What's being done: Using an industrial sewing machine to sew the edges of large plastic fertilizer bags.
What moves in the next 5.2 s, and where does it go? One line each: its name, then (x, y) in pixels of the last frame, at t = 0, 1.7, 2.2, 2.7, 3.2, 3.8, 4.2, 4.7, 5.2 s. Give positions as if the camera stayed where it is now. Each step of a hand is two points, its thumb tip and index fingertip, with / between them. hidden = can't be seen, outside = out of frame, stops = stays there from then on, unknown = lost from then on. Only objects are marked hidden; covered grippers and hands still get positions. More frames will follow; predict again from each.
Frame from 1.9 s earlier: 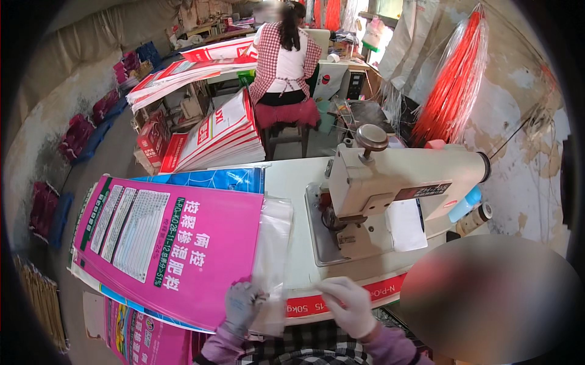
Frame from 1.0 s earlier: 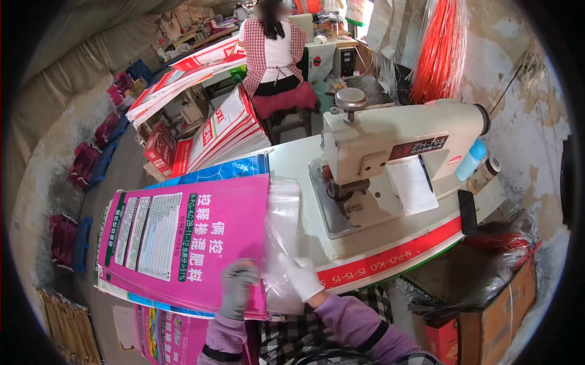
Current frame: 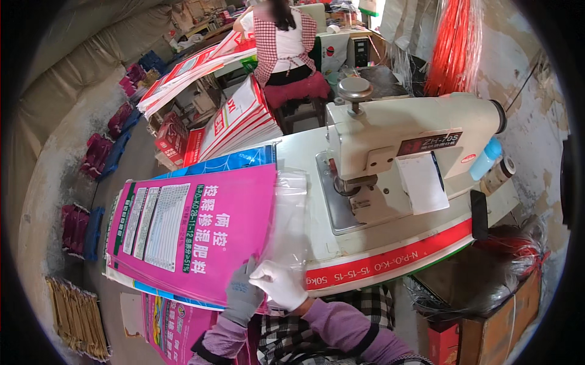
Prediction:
pink fertilizer bag with clear liner: (194, 231) (176, 265) (264, 220) (309, 221) (273, 201) (284, 217) (289, 208) (284, 215) (282, 228)
left hand: (255, 275)/(252, 267) (167, 334)/(163, 327) (293, 179)/(301, 173) (322, 188)/(323, 181) (279, 270)/(273, 267) (295, 300)/(292, 297) (280, 274)/(274, 264) (333, 309)/(325, 308) (365, 340)/(377, 332)
right hand: (254, 280)/(255, 277) (231, 270)/(217, 264) (350, 278)/(345, 269) (358, 296)/(359, 285) (335, 244)/(333, 227) (316, 278)/(320, 261) (331, 257)/(338, 224) (332, 237)/(341, 211) (325, 222)/(332, 202)

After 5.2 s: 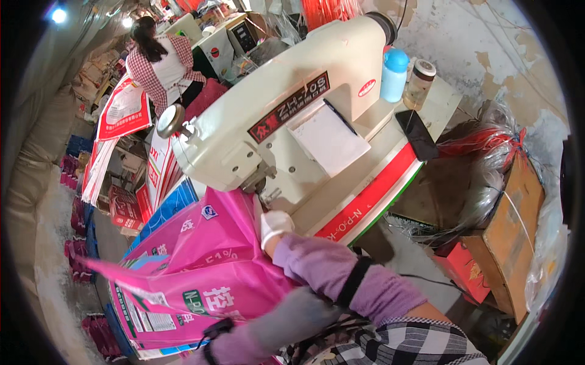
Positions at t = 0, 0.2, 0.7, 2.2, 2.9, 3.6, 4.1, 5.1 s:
pink fertilizer bag with clear liner: (199, 260) (215, 248) (215, 272) outside (232, 357) stops
pink fertilizer bag with clear liner: (165, 321) (165, 321) (165, 321) (165, 321) (144, 304) (150, 304) (139, 309) (150, 303)
left hand: (335, 322)/(344, 311) (180, 297)/(159, 235) (183, 357)/(174, 345) outside (260, 276)/(249, 271) (244, 290)/(244, 286) (218, 294)/(214, 285) (225, 351)/(223, 348)
right hand: (265, 219)/(263, 198) (285, 235)/(279, 213) (302, 270)/(298, 261) (236, 343)/(232, 342) (283, 352)/(286, 347) (240, 282)/(243, 281) (237, 310)/(238, 300) (226, 264)/(227, 257)

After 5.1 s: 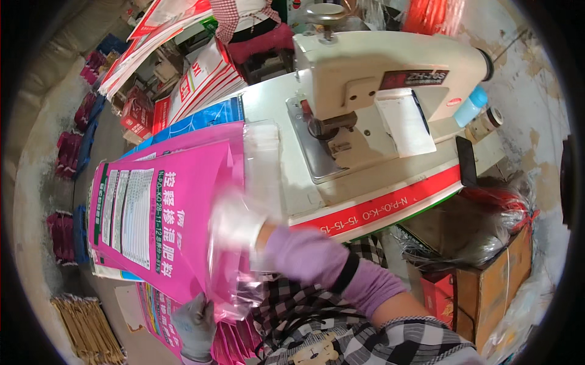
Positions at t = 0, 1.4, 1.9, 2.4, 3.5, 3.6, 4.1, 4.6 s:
pink fertilizer bag with clear liner: (165, 219) (243, 195) (216, 150) (223, 177) (242, 138) (258, 130) (257, 143) (226, 174)
left hand: (207, 305)/(204, 301) (286, 132)/(287, 130) (278, 163)/(286, 163) (299, 254)/(298, 260) (284, 239)/(279, 228) (279, 235)/(273, 221) (300, 234)/(297, 224) (118, 159)/(121, 145)
right hand: (250, 204)/(250, 197) (353, 243)/(353, 225) (328, 206)/(324, 192) (311, 218)/(296, 210) (308, 175)/(312, 153) (312, 175)/(316, 151) (318, 195)/(322, 162) (319, 224)/(317, 213)

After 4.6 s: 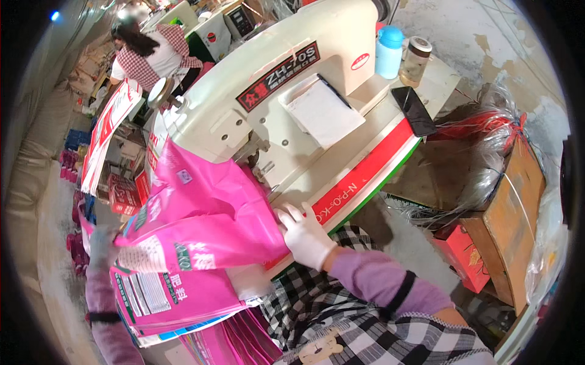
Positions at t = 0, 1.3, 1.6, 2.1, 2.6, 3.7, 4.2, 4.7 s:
pink fertilizer bag with clear liner: (197, 224) (155, 282) outside (175, 358) stops
pink fertilizer bag with clear liner: (169, 292) (169, 292) (169, 292) (169, 292) (164, 267) (161, 266) (160, 266) (171, 280)
left hand: (118, 242)/(115, 232) (223, 324)/(216, 324) outside (244, 363)/(239, 362) (224, 257)/(224, 252) (225, 271)/(213, 261) (220, 277)/(223, 272) (222, 341)/(220, 347)
right hand: (287, 236)/(282, 227) (208, 221)/(200, 210) (216, 321)/(211, 324) (273, 310)/(271, 307) (254, 230)/(251, 232) (223, 285)/(225, 280) (227, 291)/(225, 287) (208, 225)/(205, 208)

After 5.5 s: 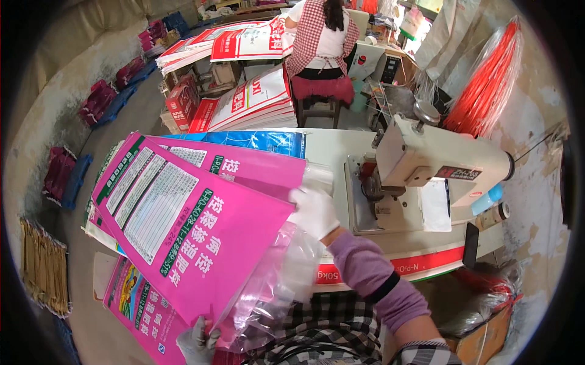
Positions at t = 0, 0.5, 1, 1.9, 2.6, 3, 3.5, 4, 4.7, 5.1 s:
pink fertilizer bag with clear liner: (187, 228) (208, 205) (297, 225) (288, 197) (305, 209) (296, 197) (318, 197) (316, 202) (274, 210) (214, 190)
left hand: (214, 330)/(207, 326) (218, 135)/(222, 126) (337, 192)/(343, 194) (320, 307)/(310, 306) (325, 312)/(323, 310) (357, 287)/(345, 278) (334, 274)/(337, 267) (291, 198)/(334, 151) (172, 256)/(184, 238) (138, 229)/(142, 222)
right hand: (280, 211)/(290, 202) (280, 278)/(284, 259) (364, 307)/(366, 292) (337, 263)/(319, 252) (340, 275)/(346, 253) (335, 231)/(331, 242) (351, 266)/(361, 238) (346, 241)/(356, 218) (340, 283)/(344, 276) (276, 296)/(274, 286)

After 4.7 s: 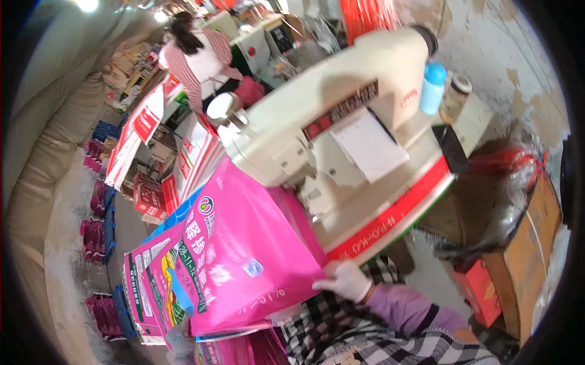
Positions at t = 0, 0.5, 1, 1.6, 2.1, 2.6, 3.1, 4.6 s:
pink fertilizer bag with clear liner: (224, 255) (180, 266) (156, 322) outside outside stops
pink fertilizer bag with clear liner: (142, 287) (142, 287) (142, 287) (142, 287) (188, 279) (186, 281) (184, 283) (191, 292)
left hand: (192, 325)/(189, 310) (168, 319)/(169, 313) outside/(199, 364) outside (269, 279)/(263, 271) (243, 284)/(247, 286) (227, 291)/(228, 290) (235, 353)/(230, 361)
right hand: (313, 284)/(317, 273) (251, 325)/(248, 318) (228, 261)/(215, 260) (264, 320)/(253, 313) (286, 331)/(289, 330) (249, 289)/(261, 292) (239, 316)/(234, 294) (245, 262)/(242, 256)

